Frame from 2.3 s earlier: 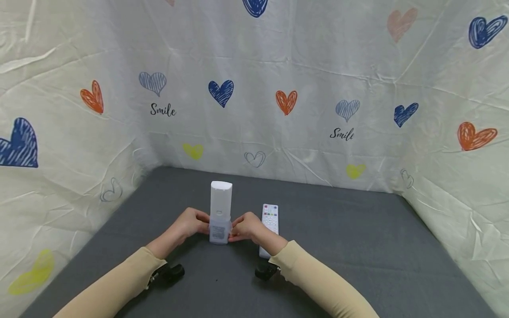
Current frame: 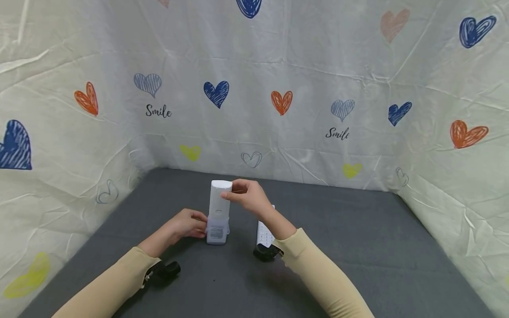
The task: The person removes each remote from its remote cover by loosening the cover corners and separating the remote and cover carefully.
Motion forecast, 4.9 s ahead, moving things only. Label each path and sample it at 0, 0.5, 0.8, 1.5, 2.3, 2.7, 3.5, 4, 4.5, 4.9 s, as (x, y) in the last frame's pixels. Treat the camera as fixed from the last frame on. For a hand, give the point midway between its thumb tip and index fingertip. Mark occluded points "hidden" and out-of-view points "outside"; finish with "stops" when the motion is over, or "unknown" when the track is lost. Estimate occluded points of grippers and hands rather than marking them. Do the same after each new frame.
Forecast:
white remote control: (220, 210) (223, 205) (225, 204) (230, 204) (233, 204) (233, 205) (228, 200) (226, 197) (225, 197) (223, 203)
translucent silicone remote cover: (217, 231) (216, 226) (214, 224) (217, 223) (219, 222) (220, 223) (210, 218) (205, 208) (201, 202) (200, 198)
left hand: (196, 223) (196, 216) (195, 215) (194, 218) (194, 221) (194, 222) (189, 211) (186, 202) (182, 198) (179, 194)
right hand: (210, 191) (219, 186) (225, 183) (232, 182) (235, 181) (237, 182) (232, 182) (233, 185) (232, 186) (230, 193)

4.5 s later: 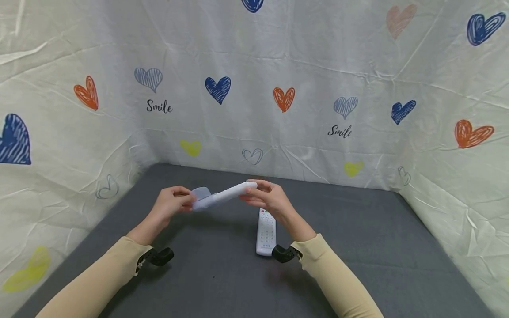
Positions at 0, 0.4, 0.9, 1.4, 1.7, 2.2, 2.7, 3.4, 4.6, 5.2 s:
white remote control: (226, 194) (223, 200) (219, 205) (217, 208) (215, 209) (214, 209) (214, 209) (214, 211) (219, 213) (220, 214)
translucent silicone remote cover: (202, 199) (200, 195) (199, 192) stops
left hand: (182, 195) (179, 191) (178, 186) (175, 185) stops
right hand: (233, 184) (231, 191) (223, 205) (221, 211) (220, 214) (219, 216) (218, 217) (219, 220) (224, 221) (227, 221)

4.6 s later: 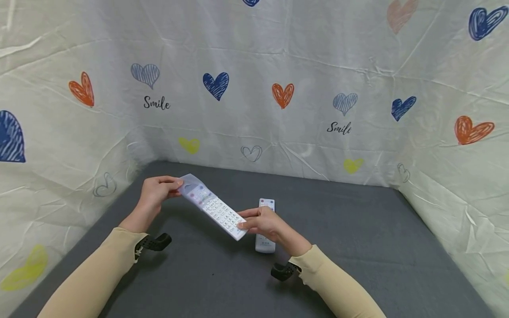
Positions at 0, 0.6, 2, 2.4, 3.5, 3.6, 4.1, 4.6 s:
white remote control: (217, 211) (219, 212) (221, 214) (223, 214) (225, 218) stops
right hand: (223, 219) (225, 219) (228, 221) (229, 222) (232, 223) stops

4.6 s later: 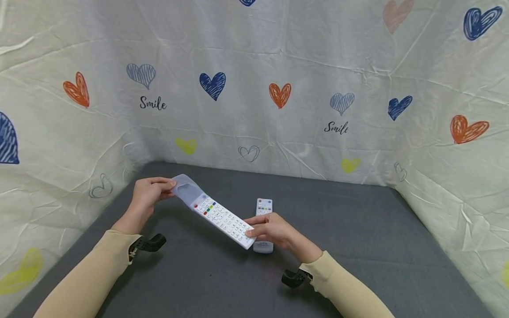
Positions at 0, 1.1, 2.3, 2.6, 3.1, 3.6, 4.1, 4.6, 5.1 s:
white remote control: (224, 220) (230, 221) (226, 210) (232, 209) (223, 211) (217, 214) (212, 217) stops
translucent silicone remote cover: (187, 189) (175, 189) (179, 195) (180, 200) (185, 204) (187, 206) stops
left hand: (163, 181) (151, 178) (159, 181) (164, 182) (174, 185) (178, 186) (178, 192) stops
right hand: (230, 226) (235, 225) (219, 222) (216, 222) (210, 225) (204, 227) (203, 227) (198, 232) (201, 227)

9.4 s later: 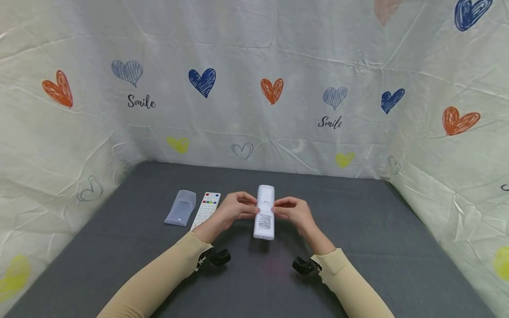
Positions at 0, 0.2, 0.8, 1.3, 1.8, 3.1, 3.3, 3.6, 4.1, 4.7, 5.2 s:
white remote in translucent cover: (265, 212) (265, 216) (265, 224) (264, 227) (264, 227) (264, 226) (265, 223) (265, 220) stops
left hand: (243, 204) (243, 206) (243, 214) (243, 217) (242, 213) (248, 196) (248, 192) (248, 187) stops
right hand: (258, 205) (258, 206) (256, 215) (256, 217) (256, 218) (257, 216) (258, 210) (259, 203) (260, 191) (259, 183) (256, 184)

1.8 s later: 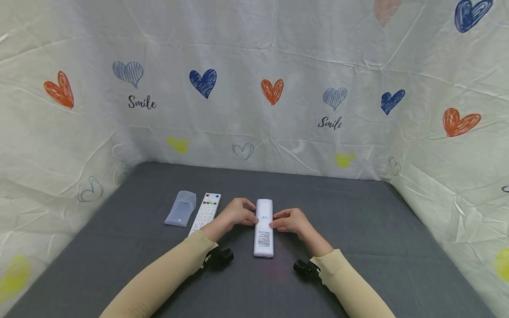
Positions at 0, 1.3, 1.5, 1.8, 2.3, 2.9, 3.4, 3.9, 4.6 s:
white remote in translucent cover: (264, 228) (264, 227) (265, 224) (265, 221) stops
left hand: (242, 213) (248, 197) (249, 192) (248, 188) stops
right hand: (256, 219) (257, 217) (258, 211) (259, 203) (260, 192) (259, 184) stops

